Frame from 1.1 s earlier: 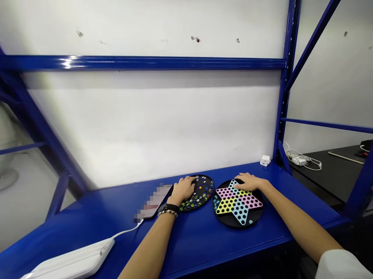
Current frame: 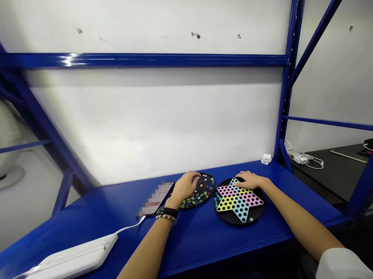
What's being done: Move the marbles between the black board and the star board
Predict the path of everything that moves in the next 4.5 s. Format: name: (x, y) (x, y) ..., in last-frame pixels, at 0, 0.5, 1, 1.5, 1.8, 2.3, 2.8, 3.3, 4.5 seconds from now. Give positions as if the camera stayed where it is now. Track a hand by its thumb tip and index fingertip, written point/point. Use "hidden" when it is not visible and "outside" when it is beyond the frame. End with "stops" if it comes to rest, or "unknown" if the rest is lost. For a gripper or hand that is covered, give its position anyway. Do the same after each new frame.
light blue glass marble: hidden hidden (212, 184) (222, 182) hidden hidden hidden hidden hidden
left hand: (197, 177)/(200, 176) (209, 187)/(214, 187) (210, 185)/(215, 182) (223, 183)/(225, 181) (204, 176)/(207, 173) (189, 179)/(193, 177) (184, 184)/(188, 183) unknown

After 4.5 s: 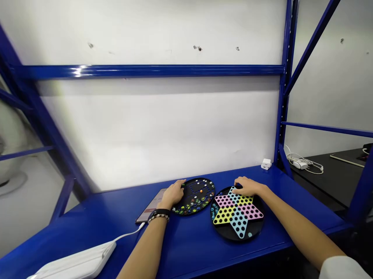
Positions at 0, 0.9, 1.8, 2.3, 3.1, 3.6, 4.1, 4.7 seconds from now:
light blue glass marble: hidden hidden hidden hidden hidden (196, 204) (201, 193) (222, 191)

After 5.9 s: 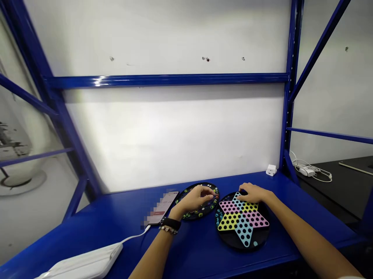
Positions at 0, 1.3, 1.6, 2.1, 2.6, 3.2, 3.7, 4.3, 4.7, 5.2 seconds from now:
red glass marble: hidden hidden hidden hidden hidden (195, 210) (199, 204) (226, 237) stops
red glass marble: hidden hidden hidden hidden hidden hidden hidden hidden (192, 213) (212, 207)
left hand: (215, 196)/(216, 198) (197, 185)/(203, 185) (189, 193)/(192, 187) (194, 195)/(191, 197) (193, 209)/(192, 208) (193, 215)/(195, 210) (200, 206)/(199, 205) (228, 226)/(228, 221) (190, 219)/(190, 215) (211, 211)/(211, 211)

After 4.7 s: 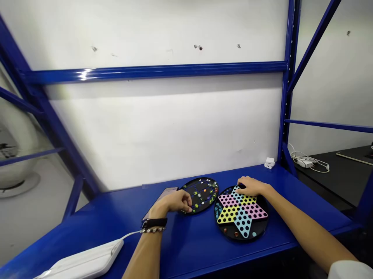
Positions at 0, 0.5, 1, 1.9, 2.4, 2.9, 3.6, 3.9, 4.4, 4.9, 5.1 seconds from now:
red glass marble: (191, 208) (210, 202) hidden hidden hidden hidden hidden hidden hidden hidden hidden
red glass marble: hidden hidden hidden (217, 191) (226, 182) (228, 182) hidden hidden hidden hidden hidden
left hand: (189, 213)/(189, 210) (210, 205)/(210, 205) (215, 192)/(218, 190) (217, 192)/(217, 193) (225, 184)/(226, 182) (228, 188)/(227, 182) (206, 181)/(205, 183) (200, 180)/(201, 180) (213, 186)/(217, 183) (218, 188)/(218, 188) (217, 192)/(217, 192)
right hand: (236, 191)/(238, 188) (236, 192)/(238, 188) (235, 192)/(237, 189) (235, 192)/(237, 188) (226, 184)/(225, 186) (226, 184)/(229, 190) (242, 191)/(247, 191) (240, 189)/(246, 189) stops

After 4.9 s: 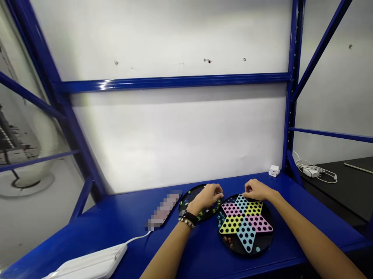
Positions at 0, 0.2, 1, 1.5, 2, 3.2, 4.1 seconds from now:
left hand: (221, 195)/(221, 195) (221, 199)/(220, 199) (233, 199)/(233, 200) (228, 192)/(228, 192) (214, 187)/(214, 189) (208, 188)/(207, 190) (200, 179)/(200, 179)
right hand: (243, 195)/(248, 197) (244, 196)/(249, 198) (236, 196)/(241, 199) (237, 197)/(235, 194) (233, 199)/(235, 201) (235, 201)/(235, 205) (246, 190)/(250, 192)

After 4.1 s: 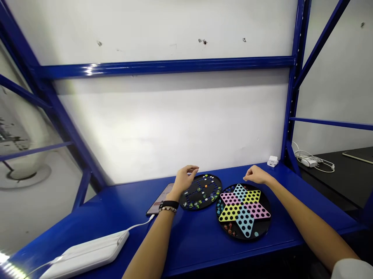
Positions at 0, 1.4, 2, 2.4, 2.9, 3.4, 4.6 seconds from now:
red glass marble: (197, 170) (231, 184) (233, 187) (234, 190) (236, 193) (239, 230) hidden
left hand: (198, 169)/(198, 169) (235, 185)/(231, 186) (248, 188)/(245, 186) unknown
right hand: (245, 179)/(248, 182) (231, 185)/(234, 191) (242, 169)/(243, 175) (245, 165)/(246, 171) (248, 186)/(251, 188) (246, 190)/(250, 188) (245, 188)/(250, 188)

